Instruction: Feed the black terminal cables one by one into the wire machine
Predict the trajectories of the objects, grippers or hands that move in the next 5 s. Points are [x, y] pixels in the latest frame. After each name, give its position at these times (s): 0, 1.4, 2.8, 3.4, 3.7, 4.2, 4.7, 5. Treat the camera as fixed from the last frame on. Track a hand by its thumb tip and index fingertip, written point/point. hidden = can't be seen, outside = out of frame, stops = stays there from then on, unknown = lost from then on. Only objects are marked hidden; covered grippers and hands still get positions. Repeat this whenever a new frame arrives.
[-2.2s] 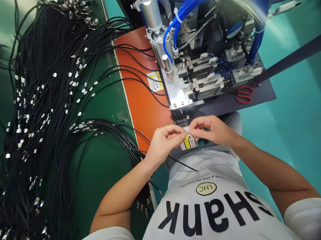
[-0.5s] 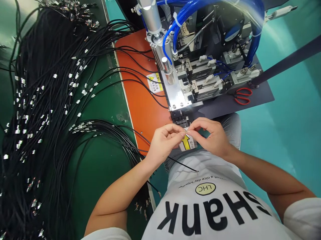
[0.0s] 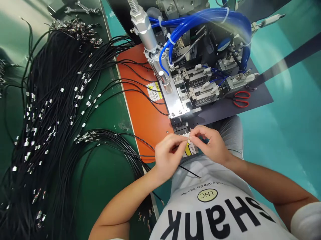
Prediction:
black terminal cable: [145, 143] [146, 137] [146, 136] [146, 136] [145, 136] [146, 133] [145, 132] [149, 130]
black terminal cable: [182, 167] [178, 155] [177, 157] [178, 158] [177, 159] [178, 159] [177, 161] [175, 169]
left hand: [186, 146]/[188, 144] [176, 131]/[183, 125] [175, 131]/[183, 125] [177, 130]/[182, 127] [176, 131]/[182, 127] [175, 132]/[182, 126] [175, 133]/[182, 127] [170, 145]/[173, 142]
right hand: [191, 140]/[193, 144] [188, 121]/[190, 124] [191, 122]/[192, 124] [187, 122]/[187, 121] [189, 120]/[190, 123] [193, 121]/[190, 123] [187, 120]/[190, 125] [204, 126]/[201, 132]

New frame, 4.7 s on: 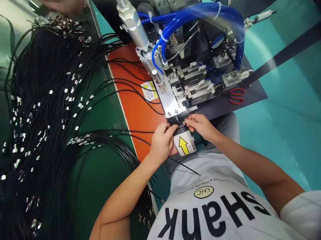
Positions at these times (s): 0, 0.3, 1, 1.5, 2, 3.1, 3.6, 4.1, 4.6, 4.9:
black terminal cable: [175, 160] [174, 164] [172, 163] [151, 171] [151, 157] [148, 154] [150, 155] [152, 156] [144, 156] [154, 157]
left hand: [172, 132]/[179, 126] [167, 145]/[170, 142] [162, 190]/[166, 180] [198, 179]/[200, 173] [196, 168]/[198, 165] [196, 162]/[194, 159] [194, 159]/[192, 159] [195, 157]/[193, 155] [164, 187]/[167, 185] [156, 183]/[153, 193]
right hand: [184, 119]/[187, 124] [201, 124]/[198, 130] [203, 171]/[197, 157] [206, 173]/[204, 172] [199, 167]/[201, 164] [197, 162]/[199, 166] [198, 161]/[199, 165] [197, 158]/[198, 162] [206, 157]/[203, 153] [211, 150]/[208, 144]

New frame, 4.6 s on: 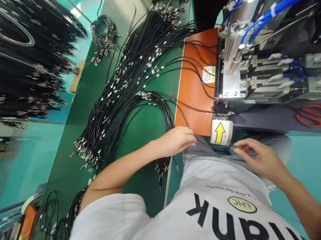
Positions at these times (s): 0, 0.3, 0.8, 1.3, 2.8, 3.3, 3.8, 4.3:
black terminal cable: [186, 121] [189, 128] [182, 110] [191, 117] [193, 115] [191, 113] stops
black terminal cable: hidden [175, 130] [212, 136] [234, 135] [196, 121] [194, 118] stops
left hand: [198, 146]/[198, 148] [181, 148]/[178, 153] [208, 136]/[208, 129] [233, 142]/[236, 139] [234, 137]/[236, 131] [227, 125]/[221, 128] [225, 130]/[220, 132] [222, 125]/[216, 129]
right hand: [241, 151]/[239, 147] [255, 144]/[253, 138] [229, 147]/[227, 135] [239, 141]/[240, 136] [228, 133]/[228, 135] [241, 135]/[237, 132] [227, 132]/[225, 138] [228, 131]/[220, 132]

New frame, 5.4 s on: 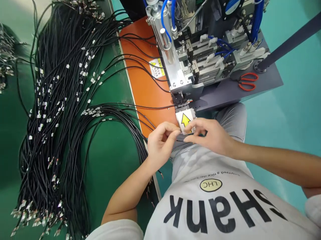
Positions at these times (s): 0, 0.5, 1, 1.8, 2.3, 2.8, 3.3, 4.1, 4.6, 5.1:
black terminal cable: [146, 125] [149, 126] [144, 124] [145, 122] [146, 125] [144, 132] [145, 133] [142, 128] [143, 128] [141, 126]
right hand: [184, 137]/[185, 136] [183, 134]/[184, 139] [183, 129]/[179, 133] [179, 132]/[181, 137] [189, 127]/[190, 127] [184, 136]/[186, 136] [186, 138]/[185, 139] [181, 136]/[183, 133] [181, 132]/[183, 134] [183, 131]/[184, 133]

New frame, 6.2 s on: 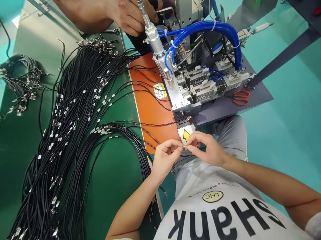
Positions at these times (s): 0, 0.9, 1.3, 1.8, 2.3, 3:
black terminal cable: [152, 136] [152, 137] [153, 137] [153, 137] [154, 137] [151, 145]
black terminal cable: [150, 145] [149, 147] [149, 146] [150, 146] [151, 147] [150, 157]
right hand: [188, 147]/[188, 148] [183, 149]/[183, 148] [181, 148]/[183, 148] [181, 149]/[183, 147] [182, 147]/[184, 148] [184, 146]/[183, 149]

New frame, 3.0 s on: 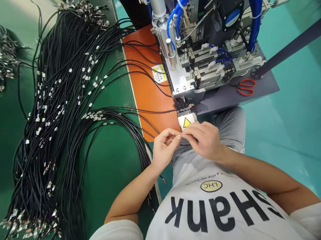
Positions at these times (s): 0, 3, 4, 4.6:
black terminal cable: [148, 133] [170, 131] stops
black terminal cable: [147, 144] hidden hidden [171, 139]
left hand: [181, 136]/[180, 138] outside [166, 124]/[172, 109] [164, 109]/[166, 98]
right hand: [185, 135]/[184, 137] [196, 139]/[196, 131] [212, 129]/[210, 128] [210, 130]/[209, 128]

